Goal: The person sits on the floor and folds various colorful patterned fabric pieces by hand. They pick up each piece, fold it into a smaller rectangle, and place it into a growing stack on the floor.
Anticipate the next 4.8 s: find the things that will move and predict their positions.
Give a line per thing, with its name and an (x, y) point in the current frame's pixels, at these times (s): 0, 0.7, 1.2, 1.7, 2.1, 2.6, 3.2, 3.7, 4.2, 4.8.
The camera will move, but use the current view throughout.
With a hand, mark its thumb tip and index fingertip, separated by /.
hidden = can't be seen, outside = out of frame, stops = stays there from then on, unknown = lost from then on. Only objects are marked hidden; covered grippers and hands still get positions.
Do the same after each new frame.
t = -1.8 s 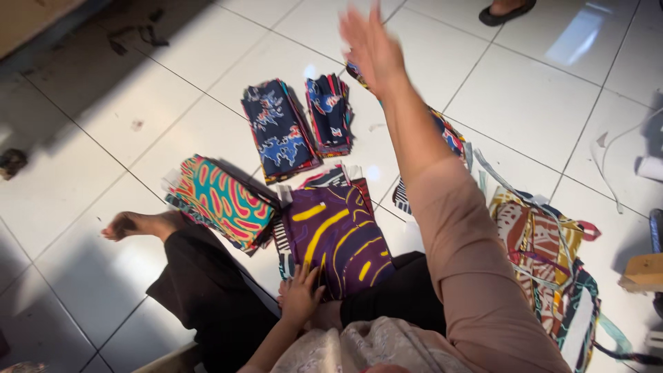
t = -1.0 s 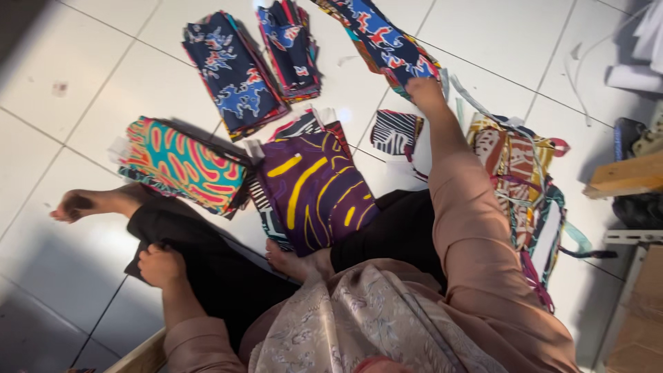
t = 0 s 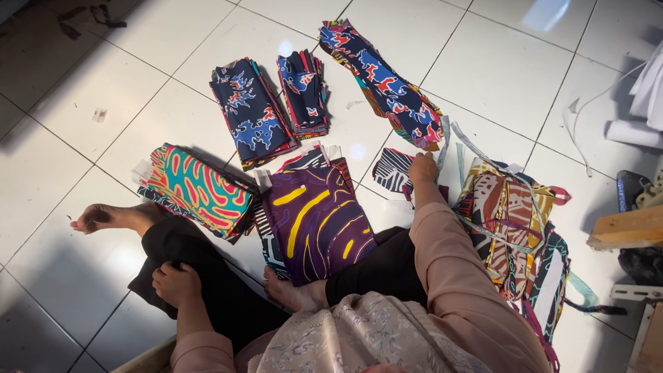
black-and-white striped fabric piece: (394, 170) (334, 175) (291, 238) (297, 231) (305, 227) (304, 229) (309, 216) (313, 210) (303, 215) (305, 215)
left hand: (180, 261)/(165, 259) (262, 242)/(272, 232) (291, 235)/(292, 224) (298, 234)/(289, 232) (304, 239)/(301, 229) (307, 237)/(307, 234) (316, 232)/(302, 226) (324, 239)/(314, 227) (316, 242)/(313, 236) (317, 241)/(314, 235)
right hand: (416, 164)/(418, 158) (347, 184)/(348, 177) (341, 219)/(350, 210) (364, 227)/(373, 217) (363, 231)/(371, 214) (363, 234)/(371, 216) (401, 167)/(410, 168) (414, 162)/(421, 149) (423, 160)/(425, 153) (418, 159)/(422, 157)

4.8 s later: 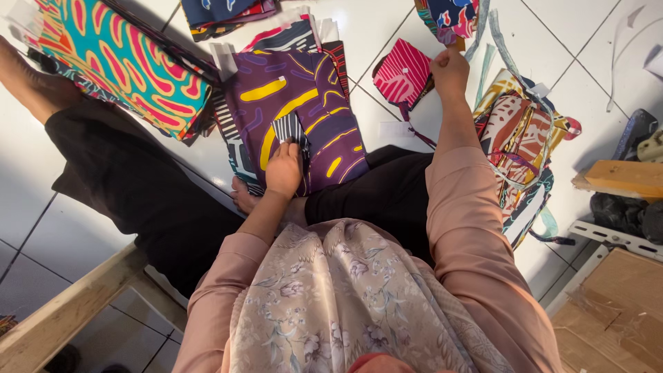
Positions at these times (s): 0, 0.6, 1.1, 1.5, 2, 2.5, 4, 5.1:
black-and-white striped fabric piece: (290, 132) (290, 136) (280, 139) (265, 147) hidden hidden hidden hidden
pink striped fabric piece: (402, 73) (405, 69) (447, 46) (290, 113) (284, 141) (280, 143) (279, 167) (284, 165)
navy and yellow striped fabric piece: hidden hidden (402, 73) (402, 73) (402, 73) (403, 72) (285, 136) (283, 135)
left hand: (298, 155)/(294, 148) (282, 158)/(271, 147) (269, 154)/(246, 130) (262, 150)/(265, 144) (271, 153)/(271, 145) (267, 150)/(265, 140) (268, 150)/(267, 150) (272, 149)/(270, 148)
right hand: (433, 64)/(438, 62) (439, 54)/(438, 57) (455, 41)/(455, 36) (285, 141)/(278, 133) (340, 120)/(340, 111) (431, 74)/(439, 65) (430, 74)/(434, 69) (439, 65)/(439, 64)

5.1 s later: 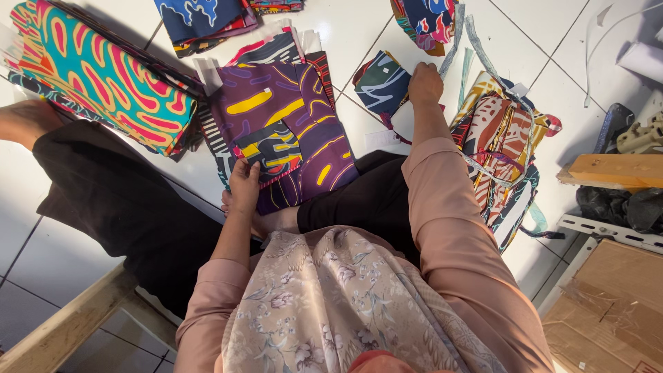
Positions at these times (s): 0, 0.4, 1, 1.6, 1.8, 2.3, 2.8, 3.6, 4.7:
navy and yellow striped fabric piece: (267, 149) (273, 147) (257, 149) (244, 151) (241, 153) (243, 153) (241, 155) (239, 158) (245, 163)
green and blue patterned fabric piece: (381, 84) (386, 71) (330, 110) (280, 143) (276, 145) (274, 145) (270, 146) (279, 148) (285, 153)
mustard patterned fabric piece: hidden hidden (288, 124) (298, 131) (296, 132) (294, 139) (292, 142) (327, 107) (335, 102)
left hand: (258, 163)/(256, 162) (259, 163)/(235, 141) (257, 157)/(267, 155) (265, 163)/(268, 161) (265, 163)/(268, 162) (266, 164)/(268, 162) (270, 163)/(266, 163) (264, 168)/(260, 161) (268, 172)/(266, 168)
right hand: (418, 72)/(418, 71) (411, 62)/(416, 62) (271, 151)/(269, 145) (313, 118)/(308, 111) (322, 109)/(318, 106) (303, 143)/(314, 137) (298, 155)/(304, 142) (337, 104)/(342, 109) (357, 102)/(361, 101)

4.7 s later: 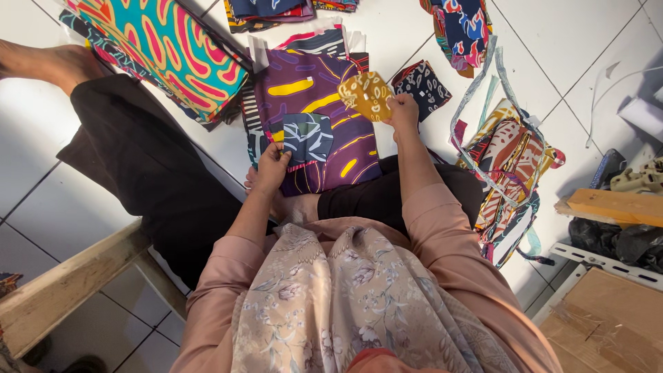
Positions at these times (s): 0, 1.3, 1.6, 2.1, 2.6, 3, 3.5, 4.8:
black-and-white striped fabric piece: hidden hidden hidden hidden (303, 126) (315, 147) (315, 148) (416, 91)
navy and yellow striped fabric piece: (278, 135) (290, 140) (289, 140) (281, 139) hidden hidden hidden hidden
green and blue patterned fabric piece: (308, 137) (302, 128) (325, 123) (332, 126) hidden hidden hidden hidden
mustard patterned fabric piece: (367, 95) (316, 123) (331, 96) hidden hidden hidden hidden hidden
left hand: (290, 152)/(289, 147) (298, 161)/(304, 145) (286, 151)/(284, 143) (276, 155)/(252, 131) (287, 147)/(284, 127) (291, 145)/(300, 135) (298, 155)/(297, 141) (216, 132)/(211, 127)
right hand: (388, 99)/(391, 99) (304, 157)/(308, 139) (344, 125)/(338, 117) (354, 123)/(350, 117) (309, 155)/(314, 129) (331, 147)/(316, 136) (333, 144)/(317, 132) (441, 80)/(450, 58)

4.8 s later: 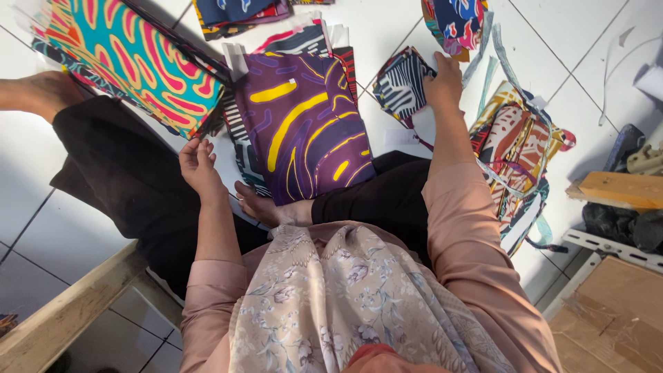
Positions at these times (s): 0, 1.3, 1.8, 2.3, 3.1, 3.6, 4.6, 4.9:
black-and-white striped fabric piece: (402, 86) (396, 91) (396, 91) (396, 91) (387, 82) hidden hidden hidden
teal fabric with pink and orange swirls: (135, 60) (120, 65) (130, 68) (137, 72) stops
left hand: (203, 145)/(198, 141) (192, 143)/(183, 134) (193, 142)/(187, 135) (190, 144)/(173, 139) (327, 156)/(330, 147) (315, 152)/(319, 137) (270, 154)/(299, 141) (266, 156)/(298, 140)
right hand: (426, 73)/(433, 49) (218, 31)/(216, 32) (202, 60)/(196, 53) (279, 137)/(275, 126) (402, 91)/(402, 74) (334, 145)/(331, 145) (309, 192)/(303, 167) (310, 180)/(310, 176)

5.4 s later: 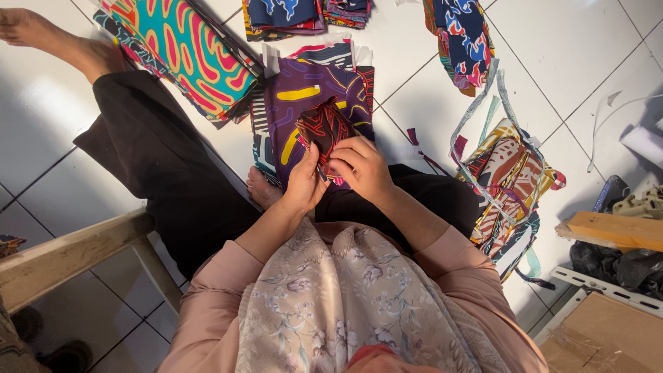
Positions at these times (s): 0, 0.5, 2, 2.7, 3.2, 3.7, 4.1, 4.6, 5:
navy fabric piece with white motifs: hidden hidden hidden hidden (325, 157) (332, 143) (332, 145) (324, 143) (322, 136)
dark red patterned fabric piece: (325, 130) (329, 133) (405, 92) (439, 82) stops
brown patterned fabric piece: hidden hidden (337, 142) (336, 134) (337, 130) (382, 108) (399, 105) (411, 92) (418, 89)
left hand: (310, 144)/(327, 136) (310, 147)/(328, 139) (320, 170)/(322, 142) (316, 176)/(322, 135) (321, 174)/(323, 138) (323, 170)/(323, 140) (323, 169)/(323, 140) (309, 159)/(316, 138) (282, 144)/(319, 134)
right hand: (336, 160)/(337, 152) (341, 155)/(342, 148) (430, 99)/(430, 93) (333, 173)/(331, 162) (353, 142)/(344, 143) (408, 112)/(401, 96) (431, 103)/(420, 86) (411, 97)/(422, 88) (325, 171)/(325, 162)

